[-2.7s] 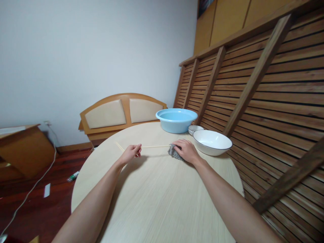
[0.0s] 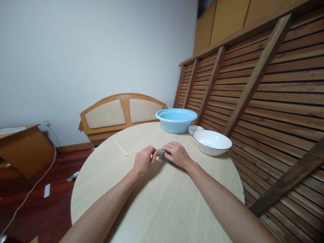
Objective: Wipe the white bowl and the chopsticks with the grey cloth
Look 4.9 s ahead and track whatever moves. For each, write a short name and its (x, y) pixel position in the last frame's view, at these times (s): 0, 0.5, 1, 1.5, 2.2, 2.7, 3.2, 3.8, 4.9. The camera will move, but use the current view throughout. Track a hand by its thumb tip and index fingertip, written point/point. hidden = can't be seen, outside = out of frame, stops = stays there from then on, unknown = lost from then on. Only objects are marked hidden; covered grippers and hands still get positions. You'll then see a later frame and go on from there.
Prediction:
grey cloth: (162, 155) (167, 153) (172, 154) (173, 154) (163, 160) (164, 156) (169, 153) (171, 153) (164, 158)
light wooden chopstick: (167, 153) (162, 148) (157, 145) (149, 143) (158, 148) (166, 153) (161, 147) (157, 146) (162, 150)
left hand: (158, 151)/(157, 155) (150, 144)/(150, 151) (144, 141)/(144, 148) (134, 141)/(135, 146) (159, 152)/(157, 156) (158, 151)/(156, 154) (148, 144)/(148, 150) (143, 142)/(144, 150) (151, 146)/(149, 153)
right hand: (164, 153)/(162, 151) (169, 150)/(167, 148) (172, 148)/(169, 147) (173, 147)/(170, 145) (162, 154)/(159, 151) (165, 152)/(162, 151) (171, 148)/(168, 147) (172, 148)/(169, 147) (164, 151)/(160, 148)

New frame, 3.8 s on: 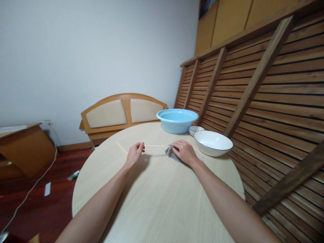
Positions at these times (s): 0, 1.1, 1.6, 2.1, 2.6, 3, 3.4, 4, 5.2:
grey cloth: (172, 153) (165, 158) (164, 158) (170, 153) (172, 154) (169, 157) (166, 172) (168, 169) (168, 169)
light wooden chopstick: (157, 146) (163, 150) (161, 148) (159, 147) (145, 138) (151, 140) (160, 145) (162, 153) (162, 150)
left hand: (144, 142)/(144, 150) (151, 146)/(150, 153) (157, 149)/(154, 156) (145, 142)/(144, 150) (129, 139)/(132, 147) (136, 140)/(138, 146) (147, 143)/(147, 147) (161, 155)/(159, 154) (168, 168)/(167, 165)
right hand: (173, 148)/(170, 147) (165, 151)/(161, 148) (164, 153)/(161, 151) (171, 148)/(168, 147) (172, 150)/(170, 145) (168, 159)/(165, 151) (158, 163)/(157, 161) (163, 152)/(161, 152) (163, 155)/(162, 154)

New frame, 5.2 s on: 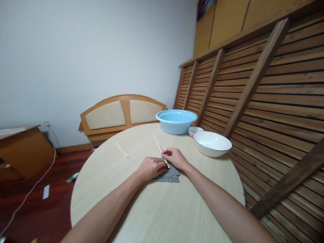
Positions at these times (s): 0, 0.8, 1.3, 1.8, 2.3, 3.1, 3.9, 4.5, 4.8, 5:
light wooden chopstick: (161, 151) (182, 148) (182, 148) (182, 147) (185, 145) (188, 144) stops
left hand: (167, 169)/(167, 167) (165, 166)/(165, 165) (165, 166)/(165, 165) (165, 166)/(165, 165) (165, 166)/(164, 165) (165, 166)/(165, 165) (164, 166)/(164, 165) (131, 151)/(128, 152) (130, 153)/(128, 155) (130, 153)/(127, 155)
right hand: (162, 156)/(161, 155) (186, 149)/(184, 151) (186, 151)/(184, 152) (185, 152)/(186, 153) (177, 151)/(186, 147) (179, 149)/(189, 146) (180, 149)/(190, 147) (167, 156)/(166, 150) (163, 161)/(162, 159) (164, 162)/(164, 159)

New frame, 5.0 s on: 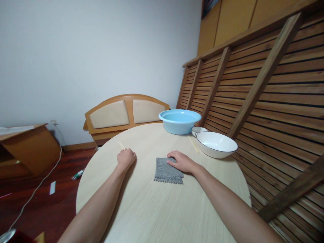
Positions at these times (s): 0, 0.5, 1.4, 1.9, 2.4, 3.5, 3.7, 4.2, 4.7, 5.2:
grey cloth: (168, 170) (171, 164) (168, 163) (167, 165) (167, 163) (167, 162) (166, 161) (166, 162) (167, 161) (169, 160)
light wooden chopstick: (125, 148) (148, 151) (169, 157) (172, 157) (172, 157) (174, 156) (172, 155) (173, 156) (173, 155) (167, 154)
left hand: (133, 152)/(130, 154) (146, 156)/(150, 155) (158, 157)/(157, 157) (159, 157)/(159, 157) (160, 157)/(157, 158) (159, 154)/(157, 158) (159, 154)/(157, 159) (160, 155)/(157, 159) (160, 156)/(158, 158) (156, 152)/(154, 157)
right hand: (167, 162)/(166, 159) (172, 155)/(172, 151) (167, 154)/(163, 151) (163, 159)/(161, 157) (164, 158)/(162, 157) (165, 157)/(163, 155) (164, 158)/(162, 156) (165, 157)/(163, 156) (165, 158)/(163, 156) (168, 155)/(165, 153)

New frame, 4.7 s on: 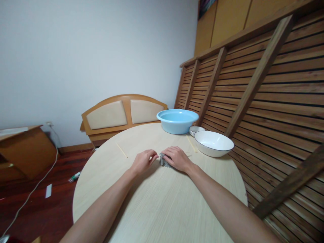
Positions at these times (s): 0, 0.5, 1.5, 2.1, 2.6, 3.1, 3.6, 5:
grey cloth: (165, 161) (166, 160) (165, 160) (170, 156) (164, 160) (166, 158) (169, 155) (164, 159)
light wooden chopstick: (171, 155) (164, 154) (170, 154) (162, 150) (170, 154) (166, 152) (162, 149) (169, 153)
left hand: (158, 156)/(156, 158) (154, 152)/(152, 157) (156, 155)/(157, 156) (151, 149)/(150, 152) (157, 155)/(157, 157) (156, 153)/(155, 155) (150, 148)/(149, 153) (158, 153)/(157, 157)
right hand: (163, 157)/(161, 155) (166, 155)/(163, 153) (164, 155)/(161, 153) (170, 151)/(167, 149) (164, 156)/(161, 154) (165, 154)/(163, 152) (169, 151)/(167, 150) (163, 155)/(161, 154)

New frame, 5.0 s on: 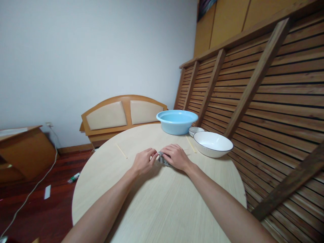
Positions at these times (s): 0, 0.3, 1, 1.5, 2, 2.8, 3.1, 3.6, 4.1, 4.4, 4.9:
grey cloth: (164, 160) (166, 159) (162, 160) (163, 160) (166, 159) (171, 156) (172, 155) (173, 155) (167, 156) (164, 161) (163, 159)
light wooden chopstick: (169, 154) (166, 152) (169, 154) (169, 154) (166, 153) (158, 149) (155, 147) (152, 146) (157, 148) hidden hidden
left hand: (158, 154)/(157, 158) (155, 152)/(154, 158) (157, 153)/(156, 162) (158, 155)/(156, 158) (155, 153)/(153, 155) (147, 145)/(145, 151) (143, 142)/(142, 149) (138, 141)/(138, 149) (144, 144)/(143, 151) (158, 151)/(155, 158) (158, 152)/(155, 158)
right hand: (162, 156)/(160, 154) (165, 153)/(163, 152) (162, 157)/(160, 155) (163, 157)/(161, 155) (166, 154)/(163, 153) (171, 150)/(168, 149) (171, 150)/(168, 148) (173, 149)/(170, 148) (167, 150)/(164, 145) (162, 155)/(158, 150) (164, 155)/(161, 152)

